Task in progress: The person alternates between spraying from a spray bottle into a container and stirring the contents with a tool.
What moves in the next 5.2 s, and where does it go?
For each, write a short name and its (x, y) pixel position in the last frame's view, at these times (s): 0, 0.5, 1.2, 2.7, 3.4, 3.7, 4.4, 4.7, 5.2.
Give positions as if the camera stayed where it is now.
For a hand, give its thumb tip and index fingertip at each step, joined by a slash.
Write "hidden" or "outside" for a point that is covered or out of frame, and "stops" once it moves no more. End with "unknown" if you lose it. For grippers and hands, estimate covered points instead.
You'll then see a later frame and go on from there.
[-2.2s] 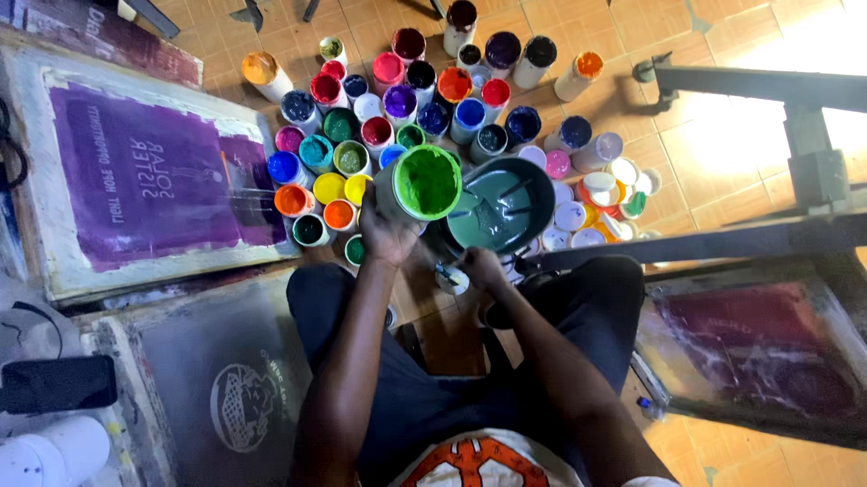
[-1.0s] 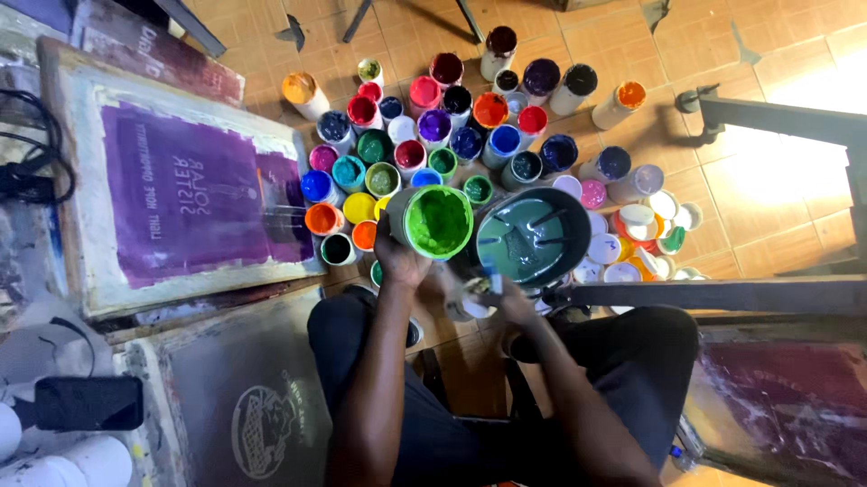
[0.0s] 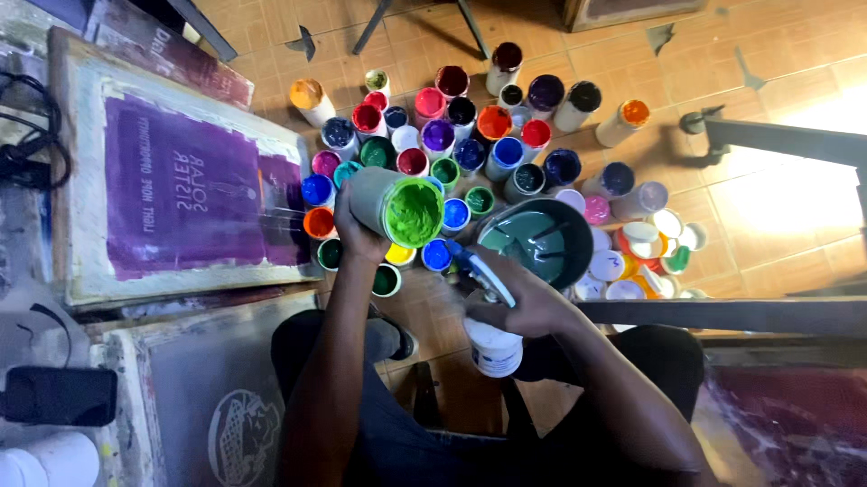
white jar of lime green ink: (396, 206) (393, 217) (413, 217) (423, 210) (420, 212) (422, 213) (424, 207) (418, 198) (429, 212)
white spray bottle with blue nozzle: (490, 319) (490, 275) (512, 282) (518, 280) (517, 275) (521, 276) (533, 276) (538, 273) (526, 280)
left hand: (345, 179)/(367, 175) (338, 188)/(357, 183) (364, 184)/(380, 181) (369, 172)/(393, 171) (370, 174)/(389, 173) (370, 175)/(386, 173) (367, 176)/(387, 172) (360, 173)/(378, 167) (379, 176)/(394, 175)
right hand: (467, 306)/(452, 267) (457, 257)/(468, 253) (468, 258)/(475, 263) (475, 263)/(491, 259) (481, 255)/(492, 253) (480, 257)/(492, 259) (497, 260)/(503, 255) (505, 256)/(512, 251) (489, 260)/(493, 262)

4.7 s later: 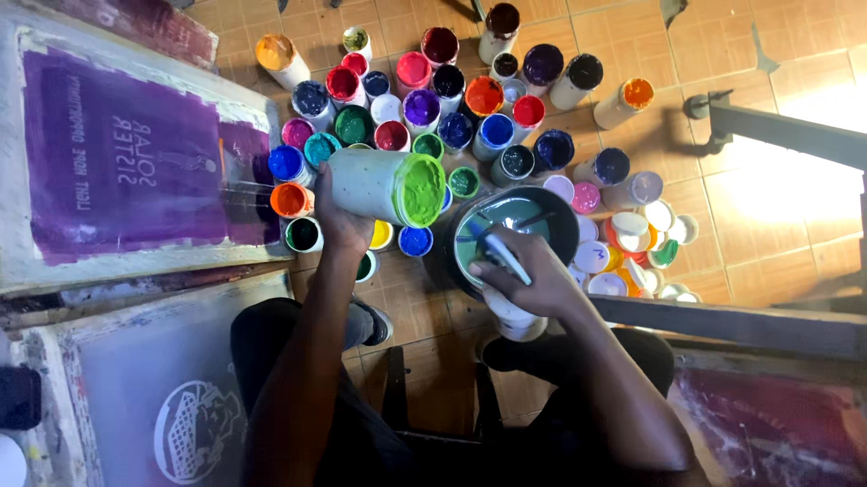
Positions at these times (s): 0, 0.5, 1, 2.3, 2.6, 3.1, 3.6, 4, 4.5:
white jar of lime green ink: (387, 187) (400, 203) (382, 193) (412, 201) (403, 201) (408, 202) (400, 202) (403, 199) (364, 172)
white spray bottle with blue nozzle: (511, 287) (497, 294) (506, 269) (502, 290) (500, 289) (510, 293) (498, 291) (489, 294) (417, 295)
left hand: (318, 158)/(343, 149) (343, 161)/(361, 159) (320, 156)/(343, 154) (362, 168)/(379, 169) (347, 162)/(369, 163) (356, 167)/(373, 163) (350, 165)/(370, 162) (347, 164)/(368, 163) (302, 163)/(339, 154)
right hand: (475, 265)/(484, 259) (457, 270)/(462, 271) (483, 252)/(489, 242) (467, 269)/(476, 264) (472, 270)/(483, 262) (463, 274)/(475, 262) (463, 276)/(474, 273) (458, 278)/(466, 278) (409, 297)/(409, 274)

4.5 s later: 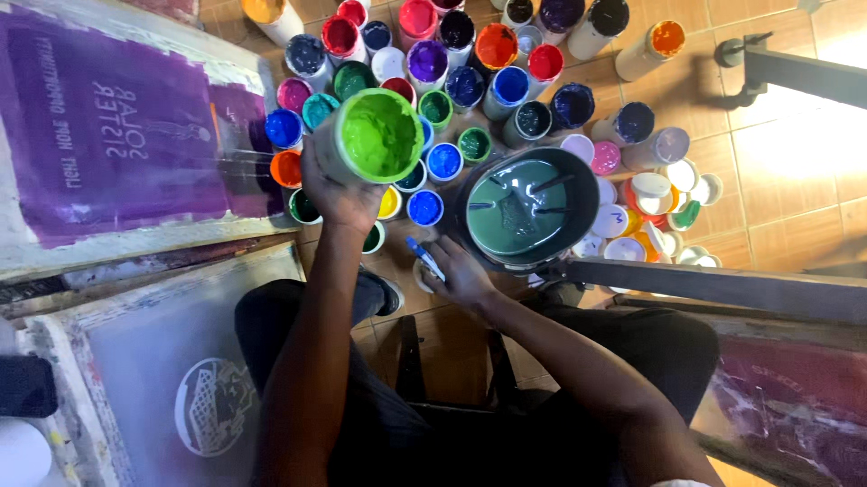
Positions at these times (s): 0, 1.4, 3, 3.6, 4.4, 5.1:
white jar of lime green ink: (370, 138) (399, 146) (441, 180) (468, 201) (446, 186) (444, 188)
white spray bottle with blue nozzle: (429, 268) (449, 259) stops
long dark stirring tool: hidden hidden (642, 185) (650, 255) (573, 235) (572, 235)
left hand: (302, 130)/(341, 119) (330, 135)/(360, 130) (382, 145)/(411, 134) (418, 164)/(436, 156) (396, 151)/(407, 142) (390, 150)/(404, 145)
right hand: (421, 270)/(420, 247) (500, 224)/(498, 204) (758, 168)/(745, 195) outside/(866, 403) (742, 246)/(676, 302) (764, 243)/(692, 302)

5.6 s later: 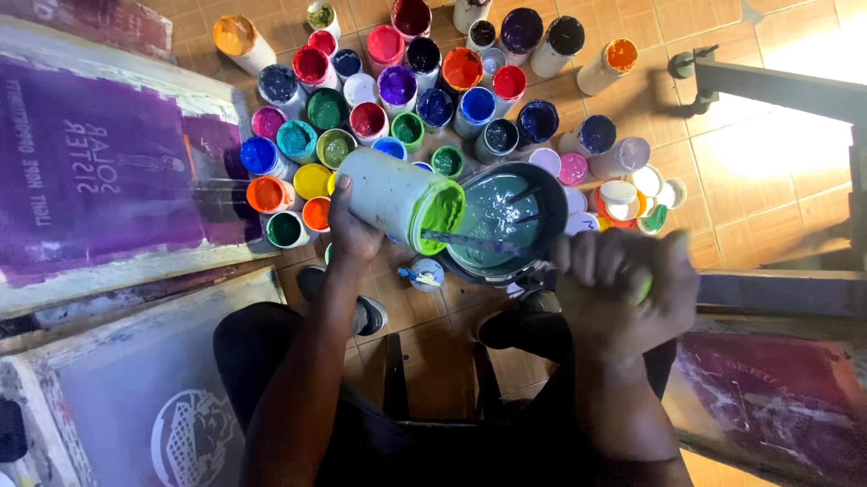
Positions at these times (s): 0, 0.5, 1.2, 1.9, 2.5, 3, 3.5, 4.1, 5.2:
white jar of lime green ink: (402, 200) (386, 203) (418, 194) (444, 215) (452, 223) (454, 227) (441, 211) (445, 220) (436, 220)
long dark stirring tool: (508, 249) (503, 258) (533, 226) (559, 270) (597, 234) (594, 236) (581, 240) (600, 232) (589, 247)
left hand: (345, 169)/(360, 163) (317, 164)/(330, 156) (362, 187)/(395, 157) (388, 186)/(429, 197) (406, 191)/(428, 196) (410, 193)/(430, 199) (384, 204)/(406, 184) (394, 190)/(415, 176) (386, 214)/(407, 162)
right hand: (707, 242)/(639, 301) (674, 263)/(623, 325) (722, 274)/(637, 323) (785, 323)/(691, 347) (782, 304)/(704, 321) (815, 295)/(726, 312) (792, 231)/(711, 276) (810, 310)/(731, 317) (776, 226)/(714, 265)

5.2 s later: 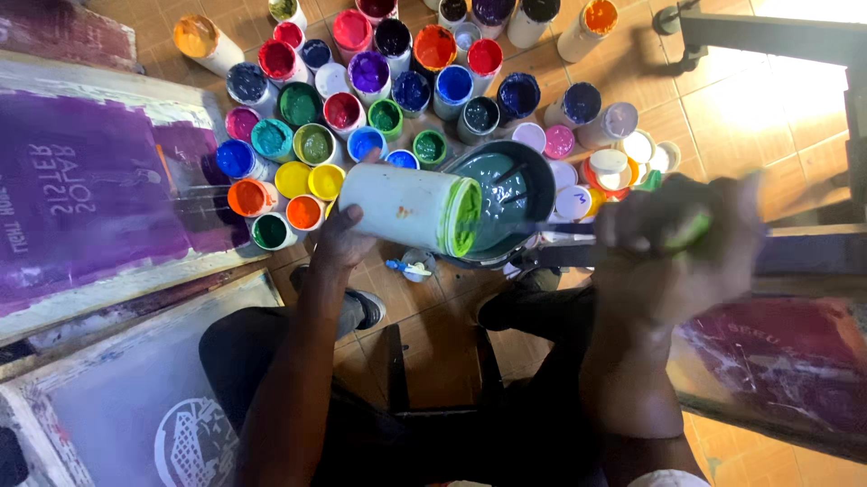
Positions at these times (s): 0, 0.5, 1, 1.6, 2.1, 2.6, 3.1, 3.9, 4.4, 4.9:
white jar of lime green ink: (412, 210) (422, 196) (438, 231) (438, 220) (430, 229) (418, 220) (425, 221) (417, 215) (435, 230) (409, 201)
long dark stirring tool: (555, 227) (527, 238) (560, 227) (541, 232) (562, 233) (546, 230) (537, 229) (517, 237) (532, 246) (530, 229)
left hand: (357, 209)/(377, 153) (365, 178)/(415, 191) (389, 192)/(428, 199) (385, 185)/(424, 205) (372, 197)/(416, 178) (357, 199)/(392, 160) (360, 176)/(401, 174) (360, 175)/(395, 163) (365, 181)/(414, 174) (345, 193)/(364, 155)
right hand: (746, 189)/(683, 236) (740, 338)/(653, 333) (738, 287)/(675, 306) (572, 241)/(548, 244) (759, 241)/(675, 282) (717, 202)/(631, 258) (668, 248)/(597, 281) (668, 316)/(582, 331) (681, 333)/(609, 340) (694, 248)/(615, 285)

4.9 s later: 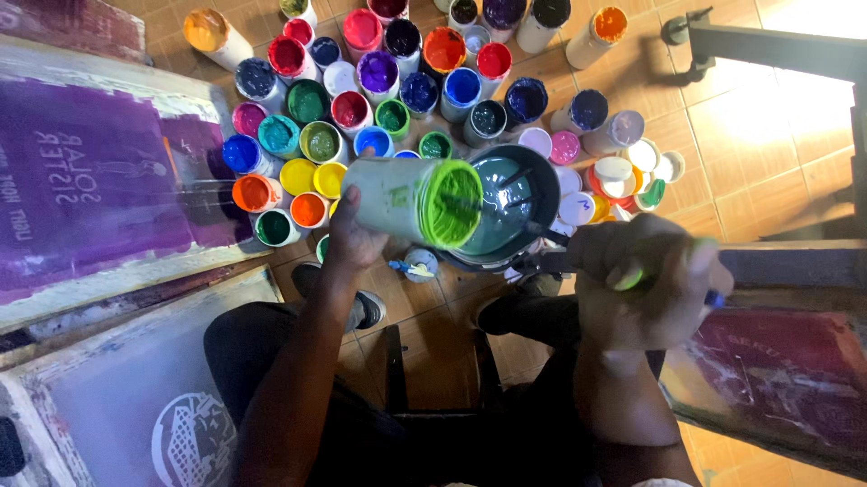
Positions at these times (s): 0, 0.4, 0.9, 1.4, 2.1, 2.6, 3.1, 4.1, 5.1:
white jar of lime green ink: (416, 200) (435, 229) (410, 214) (443, 227) (446, 235) (415, 206) (450, 232) (448, 241) (453, 234)
long dark stirring tool: (539, 230) (546, 239) (515, 246) (522, 240) (542, 249) (511, 240) (530, 243) (511, 248) (521, 251)
left hand: (353, 190)/(372, 152) (364, 174)/(414, 175) (343, 198)/(380, 161) (392, 186)/(415, 168) (385, 175)/(421, 179) (352, 172)/(381, 155) (394, 184)/(424, 180) (404, 191)/(426, 179) (408, 184)/(428, 178)
right hand: (705, 253)/(623, 288) (744, 303)/(648, 321) (675, 288)/(596, 321) (626, 316)/(573, 324) (707, 321)/(618, 345) (644, 299)/(581, 314) (646, 324)/(590, 329) (562, 313)/(537, 320) (581, 340)/(550, 347)

